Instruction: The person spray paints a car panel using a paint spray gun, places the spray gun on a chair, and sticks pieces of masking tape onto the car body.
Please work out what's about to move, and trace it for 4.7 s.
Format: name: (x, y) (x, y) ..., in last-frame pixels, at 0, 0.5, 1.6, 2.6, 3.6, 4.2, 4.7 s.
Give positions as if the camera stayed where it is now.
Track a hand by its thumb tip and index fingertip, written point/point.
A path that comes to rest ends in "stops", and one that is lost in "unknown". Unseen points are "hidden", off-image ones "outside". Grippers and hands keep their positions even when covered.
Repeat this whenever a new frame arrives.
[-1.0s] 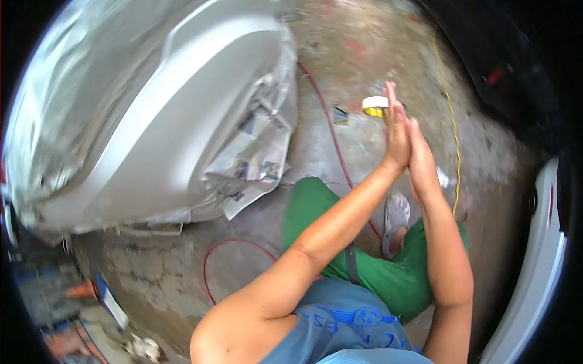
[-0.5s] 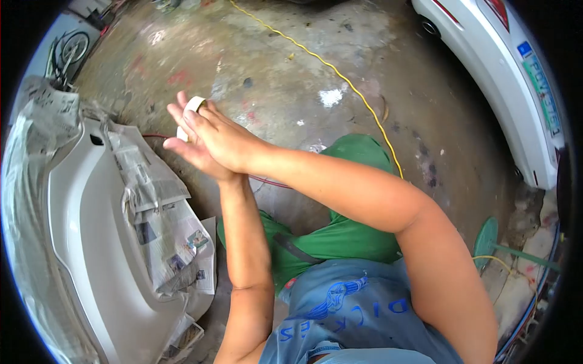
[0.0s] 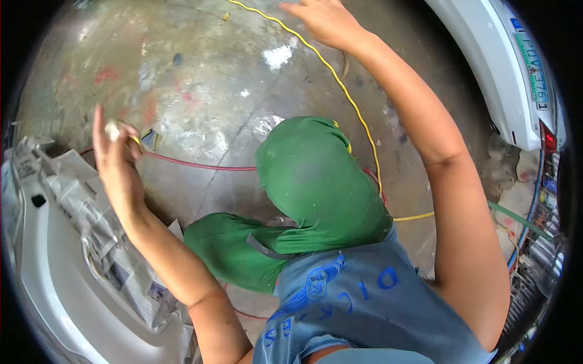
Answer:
white masking tape roll: (121, 134) (170, 126) outside (112, 234) hidden hidden hidden
left hand: (122, 128)/(105, 108) (161, 117)/(188, 104) unknown
right hand: (301, 22)/outside (219, 89)/(223, 62) unknown

